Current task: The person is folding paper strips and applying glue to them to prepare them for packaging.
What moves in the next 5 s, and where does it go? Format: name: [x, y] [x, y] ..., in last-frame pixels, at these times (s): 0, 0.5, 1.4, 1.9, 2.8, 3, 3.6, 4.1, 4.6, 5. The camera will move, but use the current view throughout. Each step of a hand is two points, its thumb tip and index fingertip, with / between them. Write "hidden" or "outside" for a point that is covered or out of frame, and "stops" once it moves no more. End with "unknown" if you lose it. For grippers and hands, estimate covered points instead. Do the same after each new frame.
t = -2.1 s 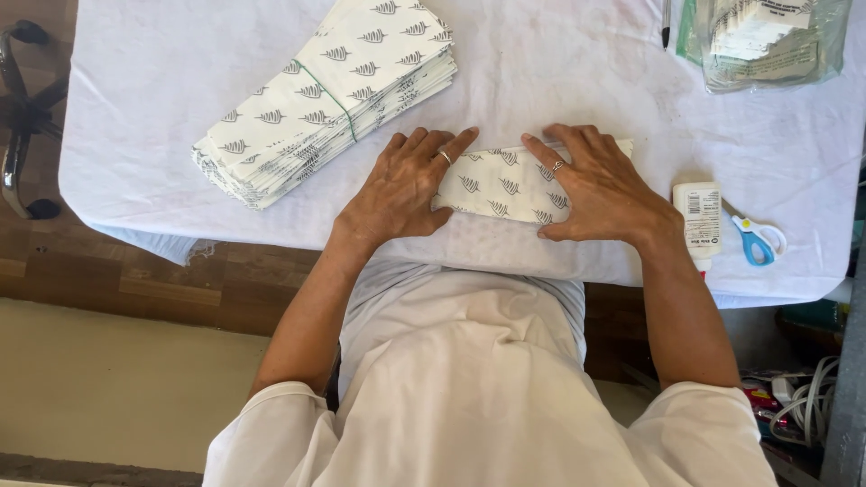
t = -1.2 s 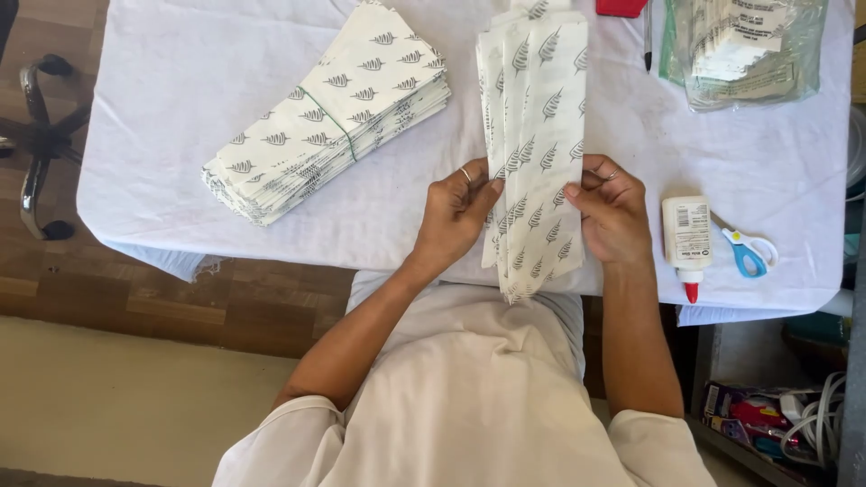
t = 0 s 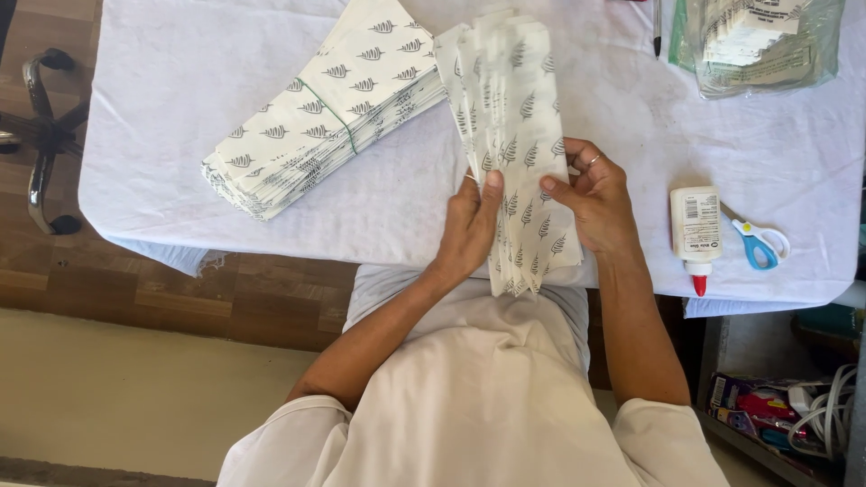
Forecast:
loose stack of leaf-print paper strips: [514, 156] [495, 219] [472, 215] stops
leaf-print paper strip: hidden hidden [470, 130] [494, 159] [523, 188] [615, 207] [506, 215] [524, 189] [531, 154] [471, 187]
left hand: [494, 158]/[513, 170] [439, 221]/[435, 217] [503, 177]/[496, 158] [473, 181]/[470, 185] [446, 135]/[435, 128] [441, 117]/[453, 132] [487, 193]/[477, 146] [436, 155]/[439, 160] [455, 230]/[446, 218] [380, 111]/[357, 97]
right hand: [541, 179]/[549, 149] [520, 198]/[493, 175] [560, 152]/[571, 115] [626, 128]/[637, 105] [594, 185]/[588, 203] [772, 197]/[764, 216] [573, 171]/[565, 176] [595, 212]/[596, 221] [633, 141]/[636, 145] [504, 251]/[523, 228]

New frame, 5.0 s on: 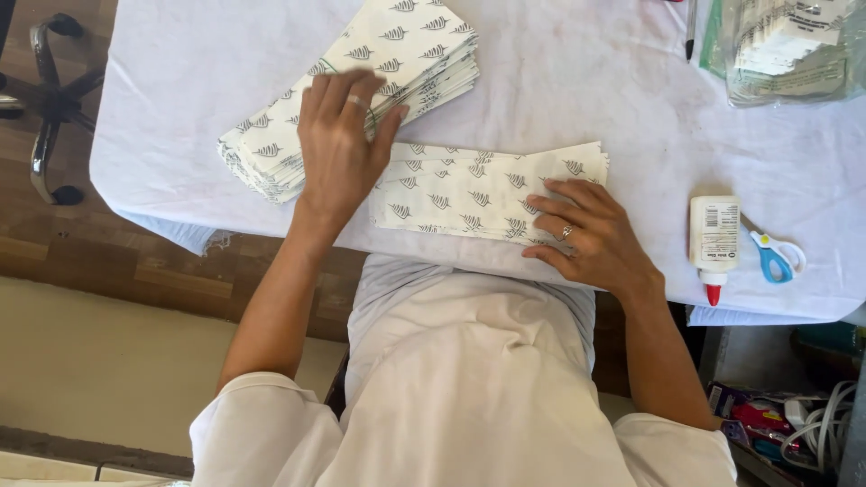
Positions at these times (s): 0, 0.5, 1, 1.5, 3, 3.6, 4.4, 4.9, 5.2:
leaf-print paper strip: [355, 88] [373, 64] [501, 161] [515, 197] [533, 217] [684, 139] [502, 179] stops
left hand: [404, 98]/[382, 82] [406, 76]/[399, 110] [538, 182]/[534, 173] [554, 194]/[541, 177] [494, 167]/[487, 155] [454, 147]/[462, 156] [399, 100]/[376, 65] [384, 94]/[378, 82] [390, 101]/[383, 83]
right hand: [519, 249]/[540, 227] [558, 214]/[570, 204] [577, 188]/[588, 168] [556, 179]/[575, 166] [603, 165]/[601, 181] [861, 152]/[846, 172] [532, 244]/[549, 219] [488, 239]/[472, 189] [490, 259]/[478, 188]

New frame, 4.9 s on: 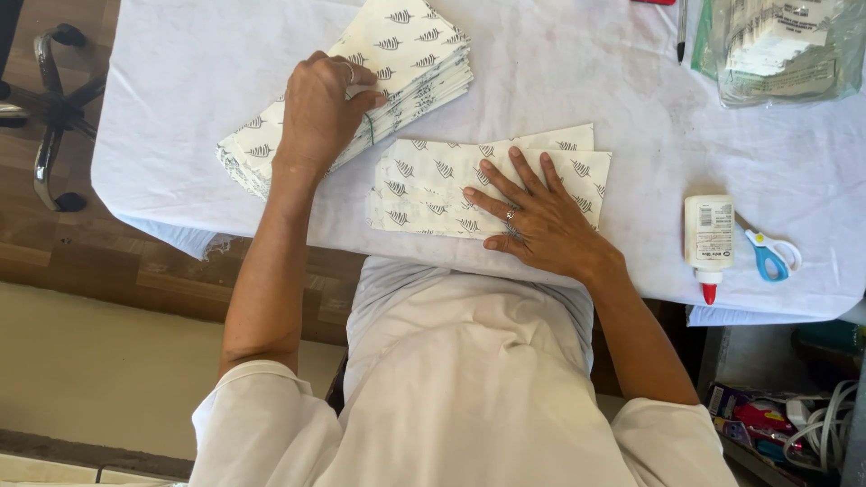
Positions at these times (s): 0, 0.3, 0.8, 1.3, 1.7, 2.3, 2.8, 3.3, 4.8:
leaf-print paper strip: [349, 92] [345, 88] [364, 69] [506, 160] [498, 200] [591, 187] [542, 148] [578, 113] [496, 186]
left hand: [381, 99]/[375, 87] [387, 106]/[380, 88] [412, 63]/[411, 69] [532, 170]/[528, 159] [544, 183]/[529, 163] [504, 83]/[514, 86] [499, 229]/[497, 164] [506, 235]/[498, 184] [396, 105]/[369, 66]
right hand: [485, 241]/[468, 191] [487, 261]/[474, 190] [520, 237]/[520, 173] [596, 165]/[605, 146] [550, 170]/[572, 158] [695, 208]/[701, 215] [662, 142]/[669, 148] [715, 132]/[728, 142] [507, 237]/[500, 194]

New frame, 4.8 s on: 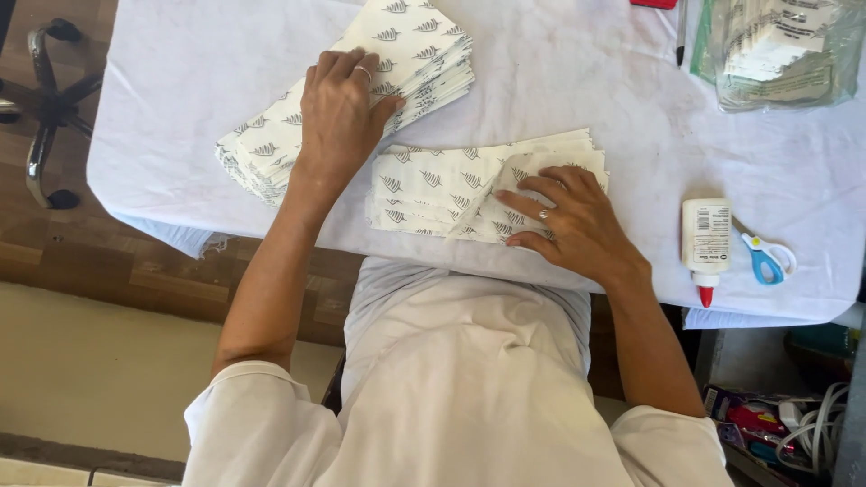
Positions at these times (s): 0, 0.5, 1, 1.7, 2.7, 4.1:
leaf-print paper strip: [349, 92] [349, 88] [344, 74] [504, 176] [602, 130] [585, 254]
left hand: [398, 104]/[371, 65] [386, 100]/[381, 88] [367, 72]/[367, 88] [521, 165]/[516, 156] [532, 238]/[521, 210] [449, 231]/[441, 205]
right hand: [508, 238]/[501, 194] [492, 248]/[482, 187] [492, 247]/[495, 188] [574, 162]/[581, 148] [772, 131]/[737, 149] [648, 121]/[644, 117]

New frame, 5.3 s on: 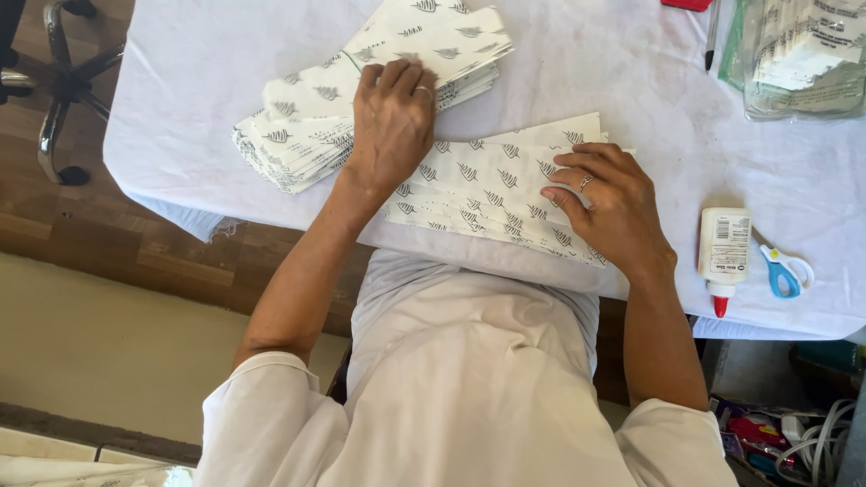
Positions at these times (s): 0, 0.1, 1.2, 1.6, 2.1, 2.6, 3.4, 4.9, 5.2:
leaf-print paper strip: [390, 74] [416, 69] [524, 175] [592, 157] [575, 145] [547, 199] [552, 188] hidden hidden
leaf-print paper strip: hidden hidden hidden hidden hidden hidden [365, 72] [519, 154] [522, 175]
left hand: [422, 87]/[427, 86] [444, 82]/[445, 88] [536, 164]/[522, 156] [479, 102]/[488, 95] [496, 176]/[457, 147] [457, 159]/[481, 140] [389, 98]/[385, 87] [555, 149]/[550, 157] [560, 165]/[557, 155]
right hand: [547, 185]/[555, 181] [552, 182]/[562, 173] [569, 166]/[593, 150] [659, 159]/[676, 170] [656, 151]/[662, 162] [636, 145]/[639, 160] [580, 149]/[566, 151] [655, 158]/[673, 138] [577, 167]/[597, 144]

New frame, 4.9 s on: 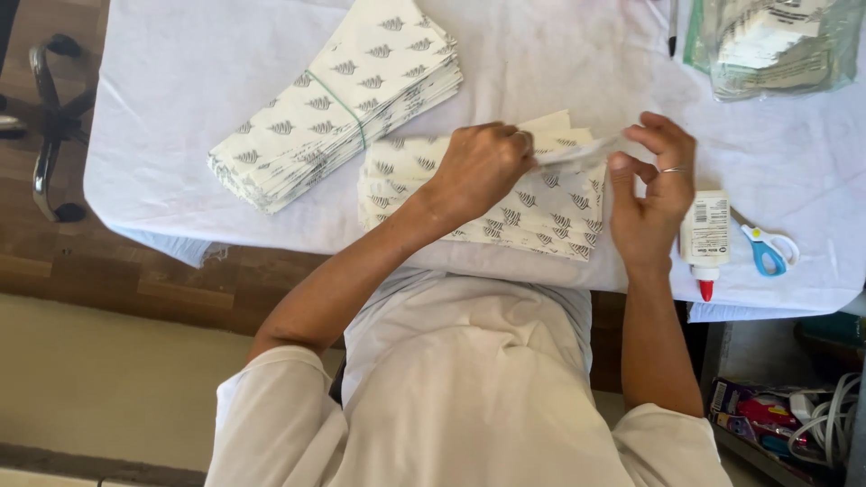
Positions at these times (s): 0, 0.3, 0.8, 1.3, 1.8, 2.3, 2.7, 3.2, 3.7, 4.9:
leaf-print paper strip: [487, 160] [491, 180] [503, 184] [656, 236] [614, 179] [583, 119] [520, 210] [501, 218] [567, 198] [494, 179]
leaf-print paper strip: hidden hidden hidden hidden hidden hidden hidden hidden [326, 96] [353, 80]
left hand: [522, 152]/[518, 159] [529, 166]/[525, 156] [519, 132]/[517, 129] [496, 122]/[517, 136] [492, 236]/[517, 222] [508, 164]/[503, 121] [515, 166]/[495, 164] [503, 186]/[479, 171] [429, 122]/[448, 130] [391, 89]/[396, 114]
right hand: [615, 153]/[631, 132] [543, 168]/[559, 144] [573, 166]/[571, 182] [835, 163]/[845, 163] [747, 122]/[751, 119] [673, 151]/[643, 161] [611, 157]/[619, 152] [522, 196]/[534, 163] [670, 175]/[678, 187] [506, 222]/[509, 193]

